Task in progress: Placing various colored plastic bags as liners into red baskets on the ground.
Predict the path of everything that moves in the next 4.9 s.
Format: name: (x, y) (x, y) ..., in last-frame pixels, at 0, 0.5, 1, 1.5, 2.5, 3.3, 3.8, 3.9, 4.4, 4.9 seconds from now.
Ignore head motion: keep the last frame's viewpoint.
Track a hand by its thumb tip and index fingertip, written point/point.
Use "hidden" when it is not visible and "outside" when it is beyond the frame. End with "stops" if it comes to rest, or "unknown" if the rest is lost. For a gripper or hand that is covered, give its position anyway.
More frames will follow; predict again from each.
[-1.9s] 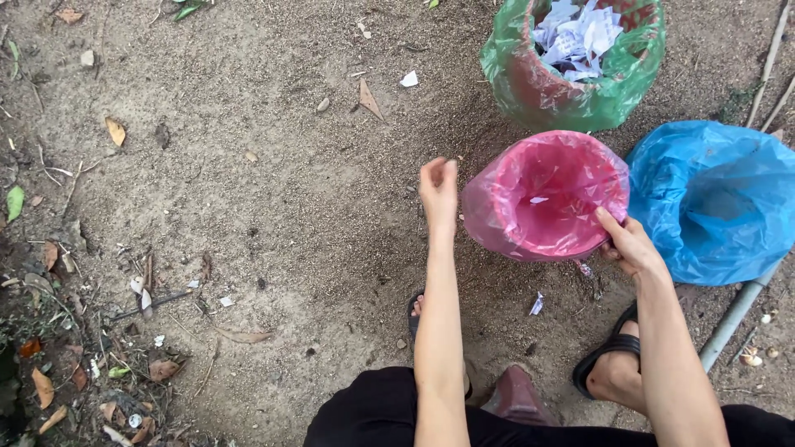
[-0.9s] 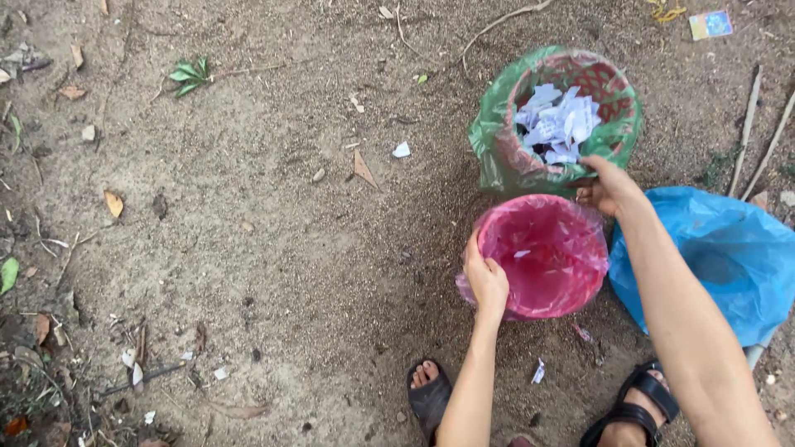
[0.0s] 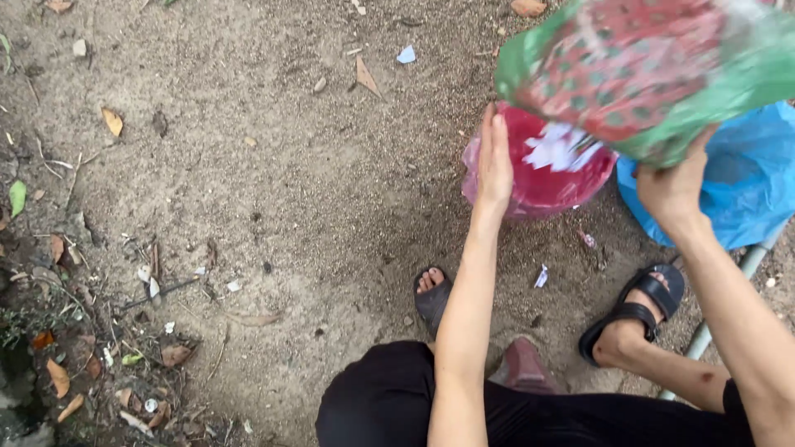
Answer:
red plastic basket: (640, 68) (635, 107) (672, 76) (583, 147) (659, 89) (543, 189) (554, 194) (553, 193) (542, 178) (525, 177)
red plastic basket: (547, 164) (547, 164) (533, 153) (434, 88) (544, 167) (488, 38) outside (569, 3) (540, 56) (540, 56)
green plastic bag: (646, 81) (632, 129) (663, 78) (574, 153) (655, 104) (542, 196) (539, 210) (537, 212) (536, 187) (535, 171)
pink plastic bag: (540, 166) (540, 166) (534, 153) (436, 87) (544, 169) (491, 41) outside (570, 3) (540, 59) (540, 59)
pile of paper scraps: (562, 147) (542, 154) (528, 159) (431, 95) (544, 162) (483, 30) outside outside (540, 43) (540, 43)
left hand: (496, 119)/(488, 102) (491, 115)/(503, 87) (497, 178)/(469, 161) (424, 153)/(399, 140) (506, 173)/(479, 154) (467, 92)/(434, 74) (544, 55)/(507, 47) (548, 57)/(502, 57) (454, 150)/(441, 162) (477, 165)/(476, 164)
right hand: (654, 147)/(690, 120) (637, 160)/(643, 146) (679, 137)/(676, 132) (623, 180)/(613, 177) (660, 163)/(652, 158) (603, 187)/(609, 182) (601, 188)/(604, 170) (599, 188)/(601, 176) (627, 157)/(616, 155) (607, 163)/(594, 167)

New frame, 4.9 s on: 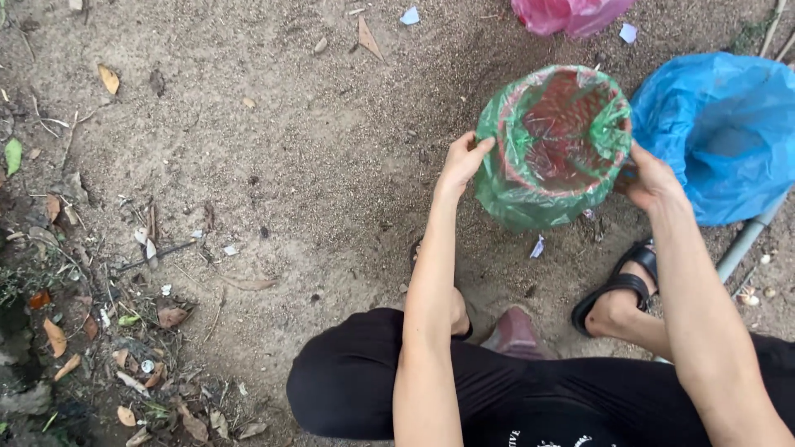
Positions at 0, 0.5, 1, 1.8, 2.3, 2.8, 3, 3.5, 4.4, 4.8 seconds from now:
green plastic bag: (553, 147) (564, 152) (544, 155) (373, 118) (363, 125) stops
blue plastic bag: (717, 137) (717, 137) (717, 137) (717, 137) (731, 133) hidden (579, 176) (566, 164) (564, 161) (547, 170)
left hand: (491, 139)/(489, 137) (505, 160)/(481, 132) (522, 138)/(490, 116) (412, 161)/(382, 133) (452, 133)/(423, 107) (481, 110)/(486, 105) (468, 116)/(491, 114) (498, 131)/(490, 104) (477, 149)/(480, 131) (451, 155)/(442, 131)
right hand: (628, 141)/(613, 145) (648, 141)/(649, 124) (596, 162)/(585, 138) (680, 158)/(681, 144) (717, 157)/(719, 146) (648, 215)/(626, 224) (535, 223)/(521, 218) (699, 139)/(699, 122) (649, 154)/(647, 154) (667, 153)/(664, 147)

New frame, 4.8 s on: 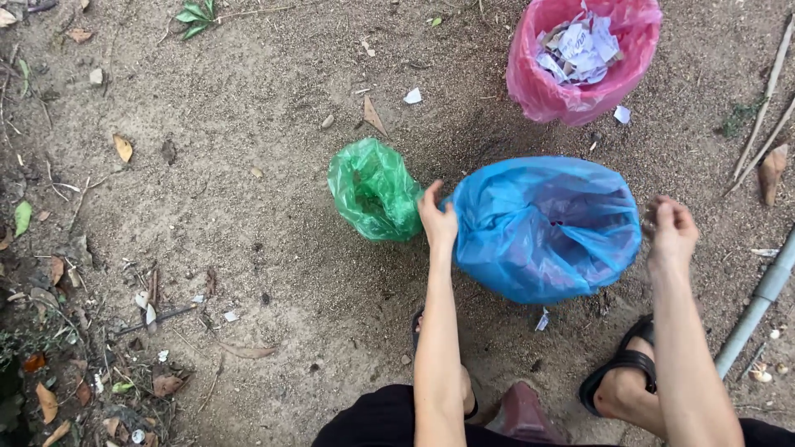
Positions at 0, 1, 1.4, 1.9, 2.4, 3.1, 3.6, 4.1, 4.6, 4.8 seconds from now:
red plastic basket: (584, 56) (584, 56) (584, 56) (584, 56) (581, 40) (673, 154) (646, 176) (665, 170) (714, 147) (719, 145)
pink plastic bag: (584, 60) (584, 60) (584, 60) (584, 60) (580, 39) (672, 155) (624, 208) (653, 211) (713, 145) (713, 145)
blue plastic bag: (544, 228) (539, 209) (540, 224) (535, 220) (534, 222) (513, 245) (513, 245) (513, 245) (546, 222) (548, 222)
pile of paper scraps: (578, 50) (578, 50) (578, 50) (578, 50) (577, 65) (653, 147) (540, 241) (540, 241) (540, 241) (547, 230)
left hand: (452, 203)/(444, 181) (591, 235)/(582, 221) (517, 206)/(519, 177) (509, 221)/(511, 198) (506, 231)/(506, 207) (542, 161)/(537, 145) (519, 147)/(539, 129) (512, 152)/(547, 133) (503, 215)/(477, 192) (515, 208)/(480, 186)
right hand: (659, 204)/(655, 198) (605, 207)/(637, 171) (616, 207)/(636, 181) (622, 82)/(615, 91) (593, 112)/(592, 113) (709, 184)/(720, 161) (648, 228)/(645, 197) (647, 214)/(669, 194) (749, 213)/(748, 211) (735, 212)/(747, 199)

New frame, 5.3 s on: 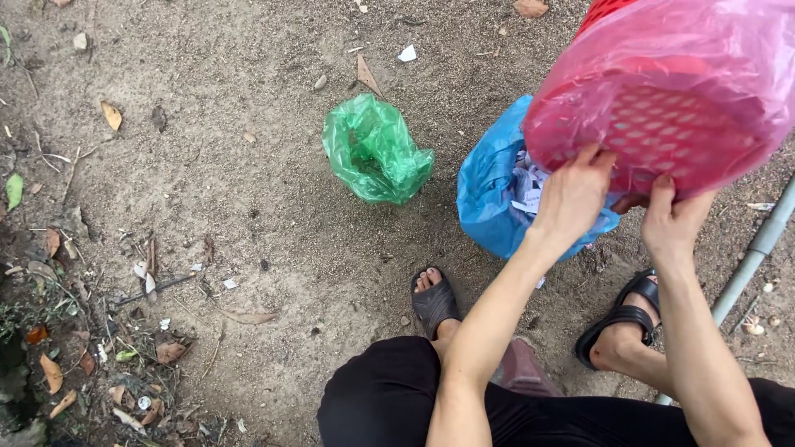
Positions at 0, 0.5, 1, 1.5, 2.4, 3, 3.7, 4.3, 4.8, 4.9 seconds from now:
red plastic basket: (566, 178) (566, 181) (546, 102) outside (569, 49) stops
red plastic basket: (658, 93) (742, 95) (734, 112) (563, 207) (554, 190) (562, 185) (551, 174) (554, 175) stops
pink plastic bag: (661, 97) (737, 95) (730, 113) (563, 208) (554, 190) (562, 185) (551, 174) (554, 175) (551, 176) (559, 173)
blue plastic bag: (515, 186) (515, 186) (541, 105) outside (563, 57) stops
pile of paper scraps: (530, 186) (530, 186) (538, 116) outside (581, 33) stops
left hand: (607, 176)/(613, 157) (539, 184)/(507, 140) (483, 133)/(464, 121) (534, 44)/(494, 43) (499, 123)/(488, 109) (504, 185)/(491, 148) (468, 170)/(466, 176) (507, 201)/(474, 170) (510, 203)/(487, 177) (516, 193)/(487, 171)
right hand: (668, 176)/(696, 156) (745, 167)/(756, 152) (738, 179)/(725, 173) (605, 219)/(599, 209) (637, 216)/(640, 205) (666, 74)/(665, 42) (611, 193)/(587, 187) (613, 189)/(630, 170) (568, 211)/(564, 185) (608, 188)/(606, 165)

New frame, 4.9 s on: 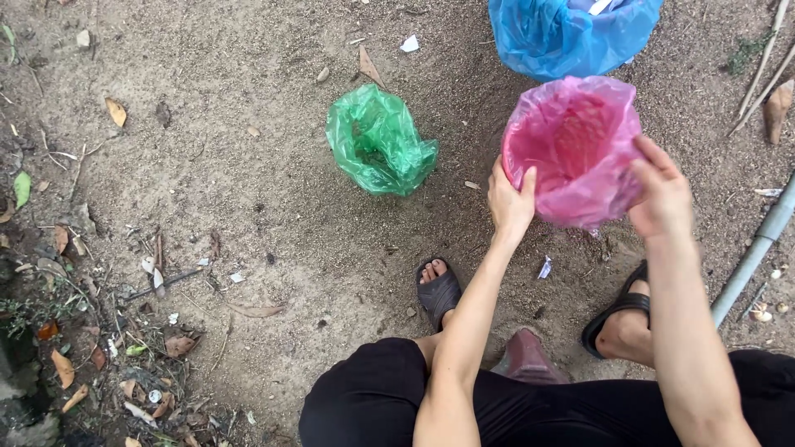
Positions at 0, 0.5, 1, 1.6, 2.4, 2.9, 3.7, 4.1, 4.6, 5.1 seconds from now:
red plastic basket: (569, 156) (571, 175) (571, 175) (561, 145) (567, 150) stops
green plastic bag: (380, 140) (380, 140) (380, 140) (380, 140) (374, 143) (526, 111) (599, 141) (603, 154) (567, 150) (574, 146)
pink plastic bag: (573, 149) (568, 157) (672, 121) (761, 163) (765, 170) stops
left hand: (527, 173)/(497, 152) (542, 157)/(536, 123) (571, 149)/(552, 104) (511, 170)/(490, 140) (431, 176)/(411, 169) (619, 198)/(618, 174) (495, 144)/(466, 109) (513, 160)/(505, 122) (499, 163)/(485, 109) (494, 138)/(476, 114)
right hand: (623, 164)/(620, 140) (611, 167)/(616, 136) (717, 140)/(717, 136) (757, 171)/(787, 159) (599, 185)/(619, 153) (700, 145)/(667, 130) (716, 146)/(729, 132) (699, 152)/(710, 139) (612, 154)/(628, 121) (654, 118)/(645, 104)

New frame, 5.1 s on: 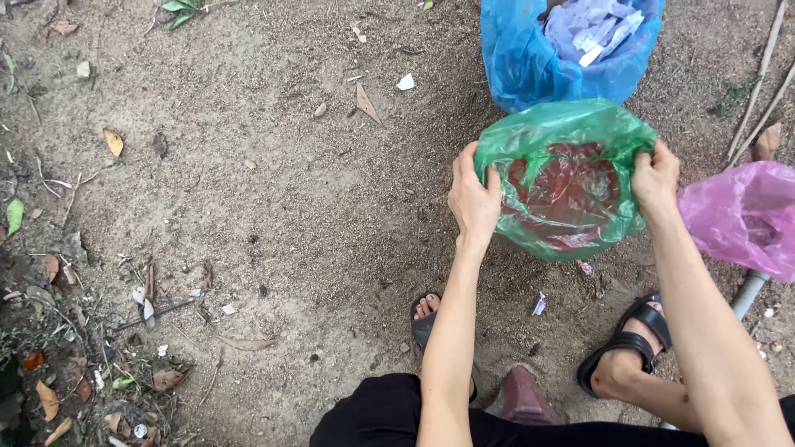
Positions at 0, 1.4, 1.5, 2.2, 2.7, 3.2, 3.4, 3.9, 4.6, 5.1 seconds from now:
red plastic basket: (576, 43) (576, 43) (576, 43) (576, 43) (576, 43) (576, 43) (576, 43) (576, 43) (576, 43) (619, 22)
red plastic basket: (559, 189) (559, 189) (559, 189) (559, 189) (559, 189) (559, 189) (559, 189) (559, 189) (567, 208) (570, 207)
green plastic bag: (565, 179) (558, 177) (554, 178) (557, 185) (560, 190) (549, 191) (551, 191) (555, 195) (555, 215) (555, 219)
blue plastic bag: (570, 50) (570, 50) (570, 50) (570, 50) (570, 50) (570, 50) (570, 50) (570, 50) (570, 50) (602, 26)
left hand: (490, 167)/(473, 143) (557, 164)/(560, 150) (559, 175)/(562, 162) (516, 163)/(518, 140) (552, 196)/(553, 163) (561, 192)/(564, 163) (539, 165)/(526, 140) (495, 159)/(477, 149) (497, 205)/(493, 171) (497, 211)/(494, 178)
right hand: (641, 150)/(632, 137) (532, 221)/(544, 224) (536, 224)/(547, 231) (595, 182)/(607, 155) (599, 193)/(610, 167) (581, 201)/(612, 159) (580, 201)/(612, 160) (580, 200)/(614, 159) (651, 78)/(647, 81) (604, 96)/(601, 98)

